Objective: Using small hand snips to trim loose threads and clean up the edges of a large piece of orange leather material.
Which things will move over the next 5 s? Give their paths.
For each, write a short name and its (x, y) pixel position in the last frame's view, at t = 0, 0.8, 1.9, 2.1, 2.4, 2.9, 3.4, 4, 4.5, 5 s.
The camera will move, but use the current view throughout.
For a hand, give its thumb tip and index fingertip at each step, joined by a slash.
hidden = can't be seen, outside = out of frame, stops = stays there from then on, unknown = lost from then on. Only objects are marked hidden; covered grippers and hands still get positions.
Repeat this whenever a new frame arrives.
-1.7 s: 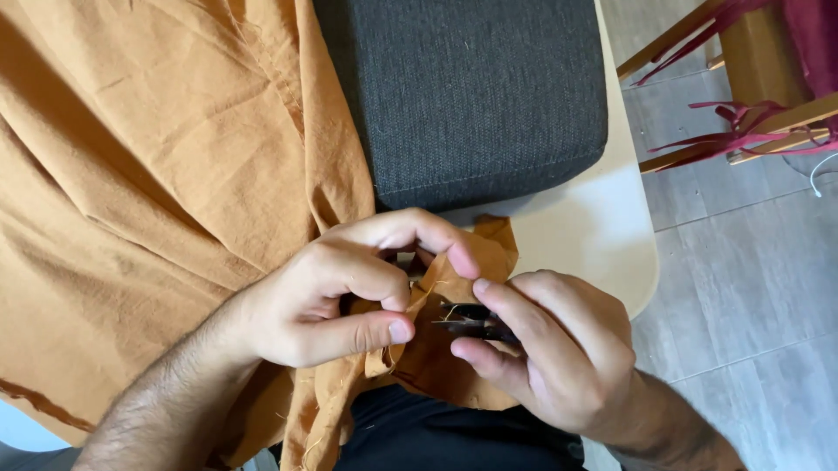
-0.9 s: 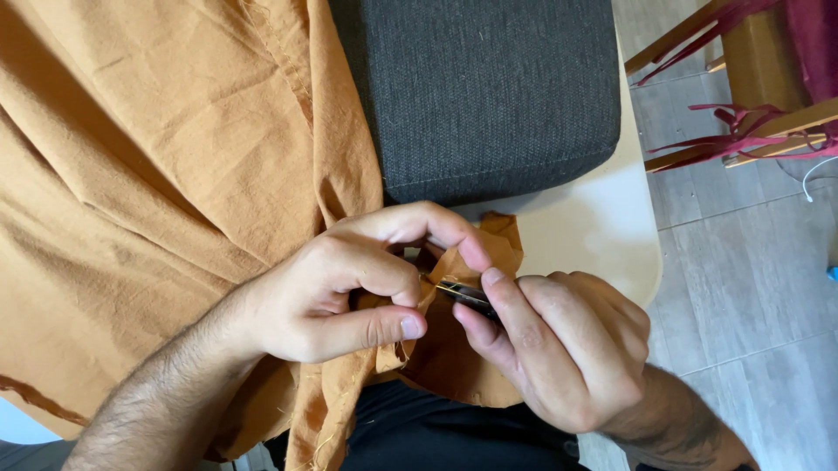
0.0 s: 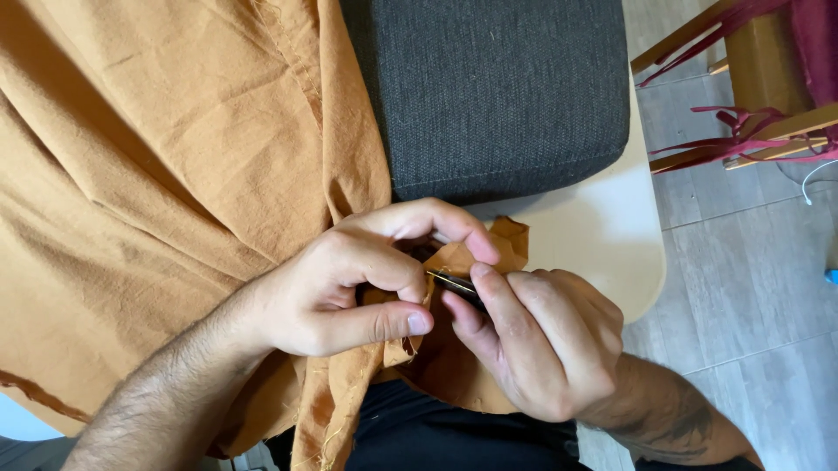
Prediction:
large orange fabric: (196, 181) (193, 180) (210, 178) (228, 177) (228, 179) (229, 180) (234, 181) (200, 176) (174, 188) (179, 195)
small black thread snips: (465, 288) (610, 254) (540, 235) (579, 253) (509, 316) (473, 303) (463, 285) (544, 260) (545, 316) (556, 298)
left hand: (427, 318)/(418, 342) (438, 333)/(396, 329) (471, 341)/(444, 345) (450, 334)/(425, 337) (443, 311)/(420, 312) (435, 298)/(418, 306) (439, 297)/(419, 308) (426, 316)/(404, 324) (379, 301)/(362, 320) (436, 304)/(413, 318)
right hand: (451, 297)/(481, 266) (532, 245)/(593, 267) (509, 238)/(522, 240) (560, 254)/(527, 226) (513, 329)/(492, 268) (462, 306)/(480, 269) (462, 287)/(475, 259) (502, 278)/(511, 240) (489, 304)/(497, 295) (505, 294)/(509, 288)

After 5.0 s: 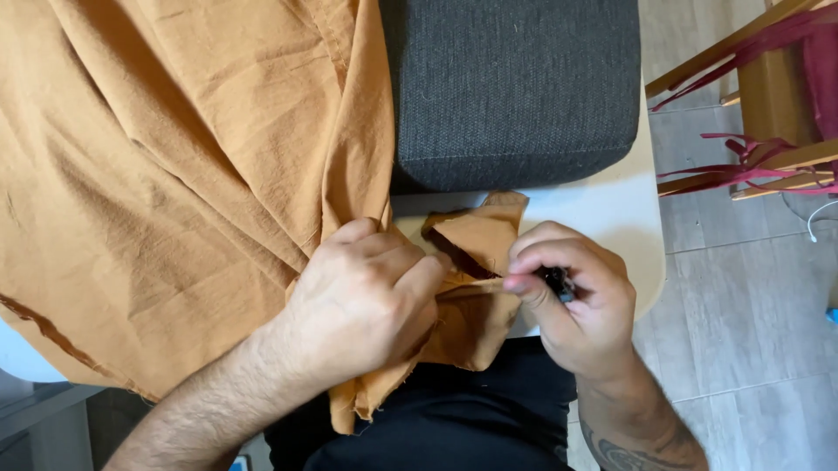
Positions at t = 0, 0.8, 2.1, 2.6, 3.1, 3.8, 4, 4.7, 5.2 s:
large orange fabric: (207, 150) (218, 148) (224, 149) (233, 149) (245, 148) stops
small black thread snips: (554, 281) (522, 249) (473, 262) (544, 259) (502, 267) (451, 254) (456, 245) (516, 249) (501, 240)
left hand: (438, 282)/(414, 294) (425, 295)/(431, 296) (441, 272)/(437, 274) (430, 257)/(411, 261) (439, 244)/(425, 255) (442, 251)/(424, 262) (442, 252)/(420, 267) (449, 252)/(404, 254) (437, 245)/(419, 255)
right hand: (505, 274)/(509, 270) (482, 257)/(495, 214) (467, 262)/(481, 248) (495, 254)/(512, 243) (485, 275)/(499, 234) (456, 255)/(457, 239) (460, 249)/(468, 239) (470, 245)/(483, 225) (474, 249)/(492, 206)

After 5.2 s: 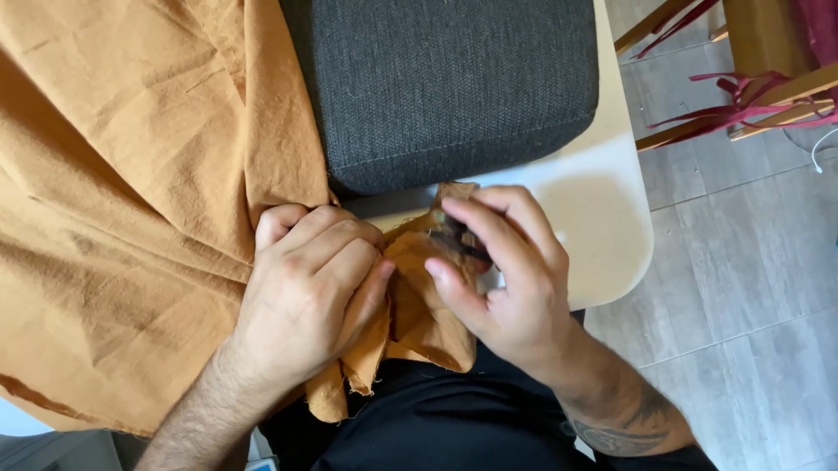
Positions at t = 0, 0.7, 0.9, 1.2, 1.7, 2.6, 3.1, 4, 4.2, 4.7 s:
large orange fabric: (155, 177) (164, 176) (163, 176) (165, 175) (168, 177) (138, 172) (139, 169) (142, 172) stops
small black thread snips: (460, 238) (410, 259) (406, 249) (403, 245) (477, 224) (494, 262) (484, 247) (418, 246) (451, 254) (477, 232)
left hand: (392, 252)/(377, 263) (382, 253)/(382, 260) (383, 256)/(379, 268) (386, 260)/(385, 265) (384, 262)/(380, 275) (377, 233)/(374, 268) (384, 238)/(376, 264) (381, 252)/(382, 273) (378, 250)/(378, 270) (358, 240)/(367, 257)
right hand: (432, 251)/(445, 202) (415, 259)/(415, 234) (415, 253)/(412, 226) (407, 247)/(408, 231) (446, 222)/(455, 203) (456, 250)/(454, 234) (448, 251)/(468, 203) (423, 247)/(425, 231) (422, 250)/(433, 221) (427, 246)/(459, 198)

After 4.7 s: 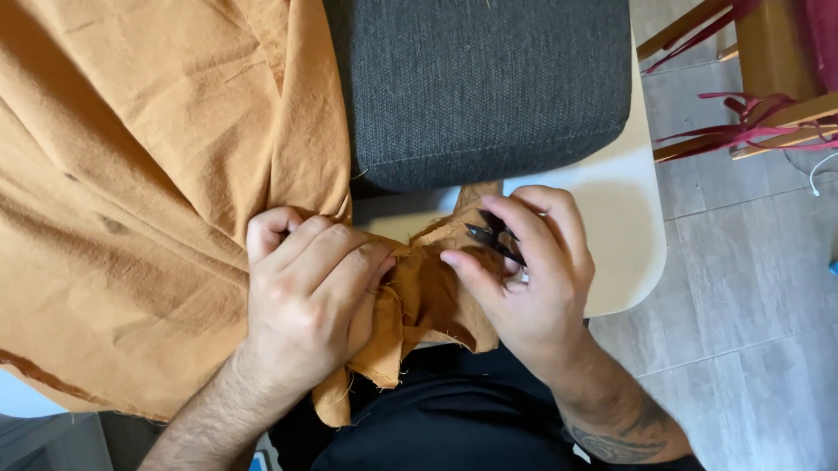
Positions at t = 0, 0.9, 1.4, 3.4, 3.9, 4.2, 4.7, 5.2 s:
large orange fabric: (177, 164) (175, 166) (174, 166) (151, 304) (204, 289) (198, 322) (200, 357) (188, 342)
small black thread snips: (498, 238) (417, 241) (476, 258) (550, 393) outside (472, 404) (440, 382) (478, 373)
left hand: (382, 241)/(388, 259) (392, 258)/(397, 274) (390, 254)/(391, 268) (464, 275)/(392, 167) (405, 364)/(379, 397) (419, 394)/(392, 402) (385, 396)/(393, 370) (371, 321)/(366, 339)
right hand: (447, 250)/(481, 204) (422, 244)/(427, 228) (440, 259)/(458, 203) (522, 409)/(524, 388) outside (441, 417)/(443, 377) (385, 392)/(415, 367) (433, 381)/(456, 364)

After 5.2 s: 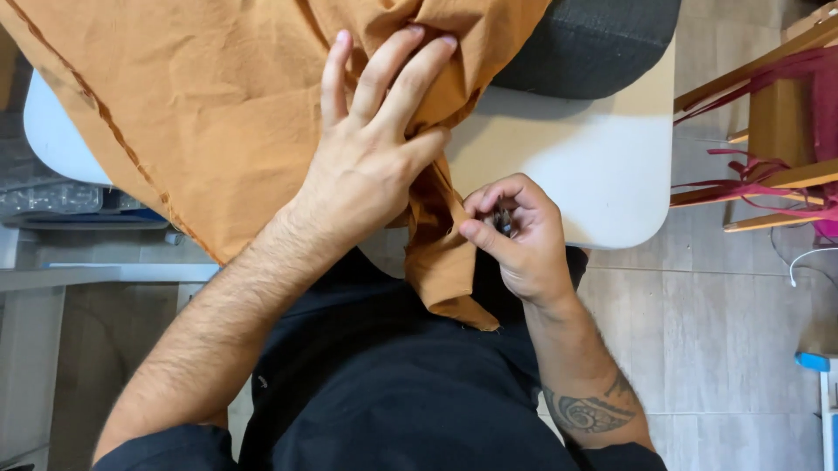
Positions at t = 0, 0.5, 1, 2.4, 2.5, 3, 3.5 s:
large orange fabric: (281, 92) (284, 89) (282, 96) (296, 104) (294, 101) (286, 109) (269, 118)
small black thread snips: (503, 222) (512, 198) (489, 198) (502, 240) (447, 275) (415, 298) (440, 241)
left hand: (436, 127)/(424, 149) (437, 159)/(414, 174) (436, 154)/(411, 177) (382, 195)/(372, 170) (387, 182)/(373, 159) (390, 129)/(413, 41) (394, 134)/(389, 64)
right hand: (461, 223)/(485, 212) (483, 195)/(488, 176) (466, 190)/(465, 189) (454, 235)/(473, 236) (395, 263)/(429, 263) (410, 248)/(428, 278) (402, 245)/(419, 230)

